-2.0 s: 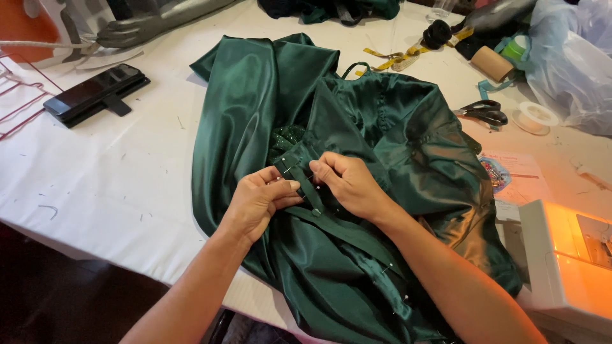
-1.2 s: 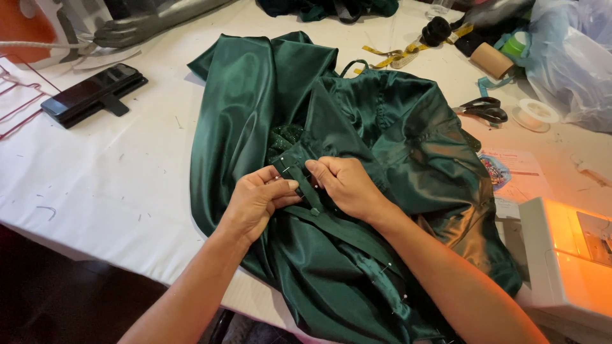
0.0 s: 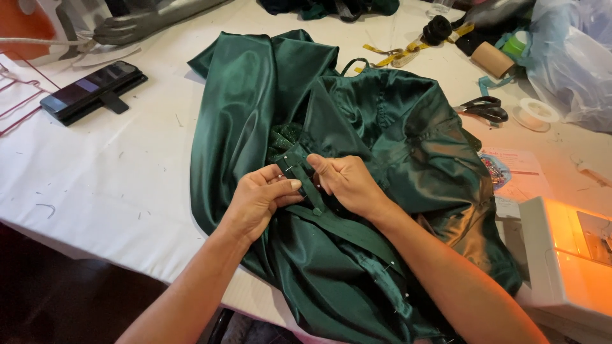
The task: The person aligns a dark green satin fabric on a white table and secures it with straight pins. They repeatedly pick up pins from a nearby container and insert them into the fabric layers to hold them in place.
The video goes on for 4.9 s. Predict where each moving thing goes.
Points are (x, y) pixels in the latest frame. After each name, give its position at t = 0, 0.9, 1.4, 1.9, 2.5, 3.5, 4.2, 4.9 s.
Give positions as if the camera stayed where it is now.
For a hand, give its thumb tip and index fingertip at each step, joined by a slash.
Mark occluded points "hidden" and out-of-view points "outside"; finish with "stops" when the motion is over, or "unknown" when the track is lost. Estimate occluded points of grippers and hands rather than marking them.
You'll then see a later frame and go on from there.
dark green zipper: (356, 233) (356, 234) (356, 234) (362, 242) (356, 238) (348, 246) (344, 237) (344, 236)
left hand: (298, 185)/(295, 177) (300, 183)/(297, 175) (299, 184)/(294, 178) (308, 197)/(285, 206) (311, 210)/(299, 218) (305, 199)/(315, 184) (306, 216)/(304, 217) (296, 205)/(297, 210)
right hand: (311, 157)/(328, 193) (313, 159)/(327, 191) (313, 160)/(327, 191) (349, 155)/(351, 172) (336, 245)/(347, 227) (349, 181)/(333, 189) (333, 199)/(332, 195) (331, 211)/(333, 211)

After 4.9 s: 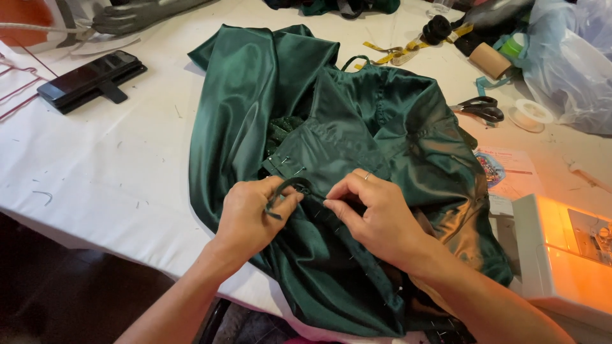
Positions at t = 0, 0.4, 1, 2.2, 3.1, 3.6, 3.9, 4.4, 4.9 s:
dark green zipper: (342, 226) (341, 224) (342, 225) (348, 216) (353, 261) (325, 274) (328, 265) (373, 262) (366, 271)
left hand: (296, 195)/(296, 199) (286, 191)/(275, 194) (276, 185)/(278, 188) (283, 184)/(288, 181) (357, 287)/(348, 277) (194, 218)/(208, 208) (277, 203)/(280, 196) (293, 182)/(294, 189) (299, 186)/(297, 196)
right hand: (331, 200)/(332, 201) (331, 200)/(333, 202) (328, 201)/(332, 205) (279, 151)/(285, 153) (265, 151)/(279, 157) (307, 266)/(336, 244) (311, 257)/(335, 260) (350, 241)/(352, 224) (340, 248)/(351, 254)

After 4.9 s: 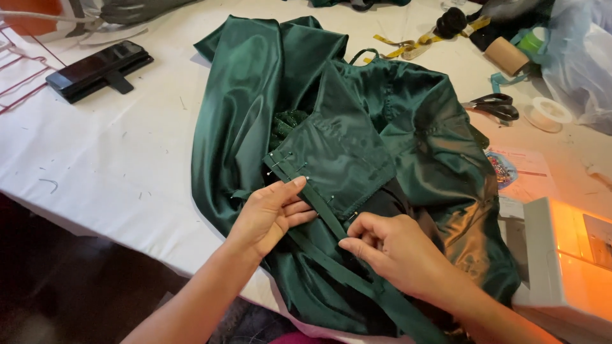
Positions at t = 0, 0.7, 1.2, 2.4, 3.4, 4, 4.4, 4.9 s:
dark green zipper: (368, 269) (375, 267) (374, 270) (372, 272) (361, 283) (362, 284) (361, 280) (367, 277)
straight pin: hidden hidden hidden hidden hidden hidden (515, 151) (421, 171)
left hand: (303, 180)/(301, 191) (309, 183)/(305, 190) (309, 189)/(297, 195) (316, 198)/(306, 195) (307, 194)/(286, 200) (308, 194)/(291, 197) (309, 195)/(303, 190) (314, 195)/(307, 190)
right hand: (342, 245)/(354, 251) (351, 235)/(362, 246) (350, 236)/(361, 247) (349, 235)/(366, 247) (494, 165)/(506, 172) (528, 162)/(531, 163) (516, 159)/(515, 150) (424, 178)/(430, 168)

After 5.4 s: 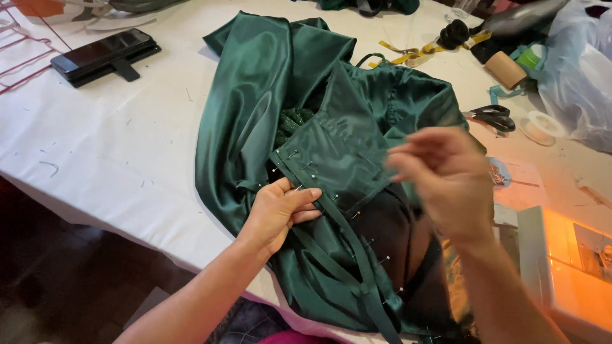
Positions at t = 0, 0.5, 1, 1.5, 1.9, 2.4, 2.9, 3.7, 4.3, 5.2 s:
straight pin: (389, 161) (323, 184) (324, 184) (325, 183) (323, 185) (314, 189) (320, 185) (324, 184) stops
left hand: (319, 193)/(308, 191) (319, 194)/(312, 188) (321, 193)/(314, 188) (317, 194)/(312, 189) (316, 194)/(311, 189) (317, 194)/(309, 192) (317, 192)/(310, 187) (313, 195)/(309, 187) (313, 195)/(312, 184) (318, 203)/(303, 211)
right hand: (393, 159)/(409, 142) (326, 175)/(339, 160) (328, 174)/(339, 159) (328, 173)/(339, 158) (328, 176)/(337, 161) (320, 186)/(314, 186) (326, 179)/(337, 165) (328, 178)/(340, 164) (328, 181)/(337, 169) (341, 238)/(362, 241)

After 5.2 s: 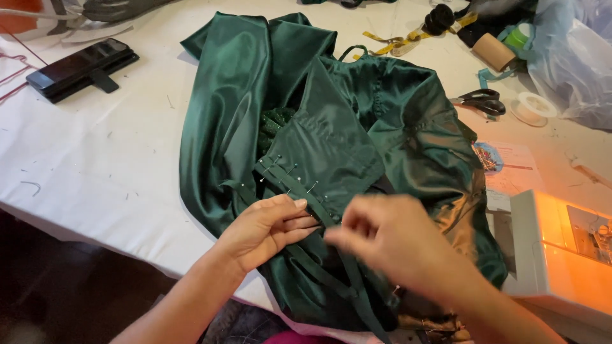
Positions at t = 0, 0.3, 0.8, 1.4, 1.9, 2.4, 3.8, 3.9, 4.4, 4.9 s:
dark green zipper: (356, 281) (350, 281) (372, 274) (372, 278) (372, 276) (366, 284) stops
left hand: (304, 204)/(289, 213) (298, 201)/(308, 201) (309, 203)/(311, 208) (325, 215)/(313, 222) (325, 218)/(322, 216) (315, 214)/(297, 222) (317, 213)/(297, 223) (317, 213)/(300, 222) (317, 212)/(295, 223) (317, 214)/(300, 222)
right hand: (327, 238)/(349, 240) (326, 270)/(349, 250) (343, 240)/(362, 248) (345, 248)/(355, 268) (351, 249)/(359, 269) (450, 153)/(451, 168) (498, 146)/(496, 133) (499, 134)/(495, 127) (500, 150)/(494, 141) (474, 137)/(476, 139)

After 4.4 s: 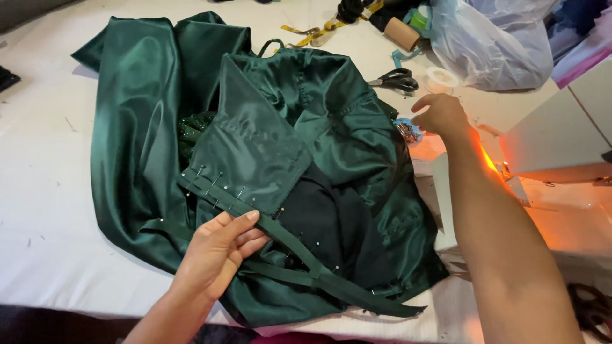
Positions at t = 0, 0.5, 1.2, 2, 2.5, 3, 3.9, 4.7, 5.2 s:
straight pin: hidden (396, 117) (256, 203) stops
left hand: (256, 213)/(234, 228) (256, 214)/(240, 226) (261, 211)/(256, 217) (259, 211)/(255, 218) (259, 214)/(258, 216) (259, 214)/(259, 214) (259, 214)/(259, 215) (260, 208)/(256, 216) (256, 212)/(251, 220)
right hand: (418, 123)/(413, 115) (397, 114)/(399, 116) (262, 201)/(260, 196) (262, 202)/(261, 203) (257, 203)/(255, 202) (260, 200)/(259, 194) stops

